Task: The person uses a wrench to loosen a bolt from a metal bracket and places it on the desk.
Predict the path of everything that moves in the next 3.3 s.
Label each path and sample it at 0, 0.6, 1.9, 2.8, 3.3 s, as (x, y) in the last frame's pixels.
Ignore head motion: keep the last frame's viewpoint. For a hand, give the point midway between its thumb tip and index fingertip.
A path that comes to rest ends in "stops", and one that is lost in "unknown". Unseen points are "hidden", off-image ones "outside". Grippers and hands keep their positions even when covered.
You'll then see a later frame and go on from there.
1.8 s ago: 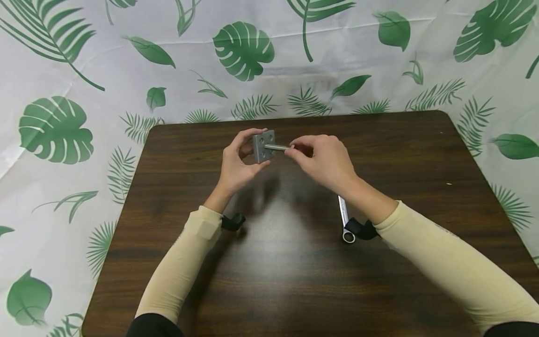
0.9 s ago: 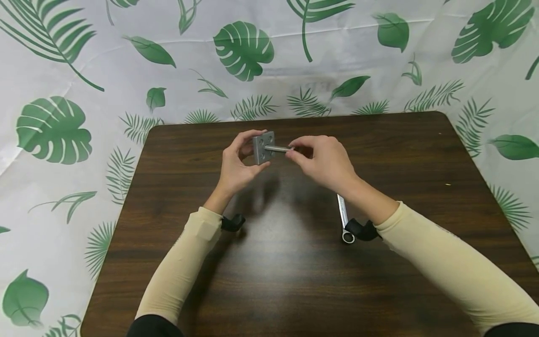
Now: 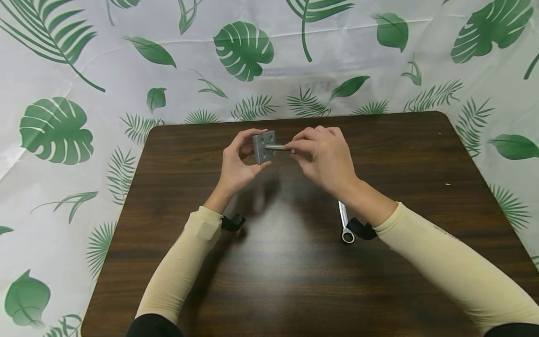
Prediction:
gray square metal bracket: (264, 147) (264, 146) (264, 147) (265, 161) (275, 186)
silver hex bolt: (280, 148) (280, 148) (280, 148) (311, 173) hidden
left hand: (269, 148) (268, 147) (268, 147) (268, 164) (278, 186)
right hand: (290, 150) (290, 150) (292, 146) (315, 173) (317, 186)

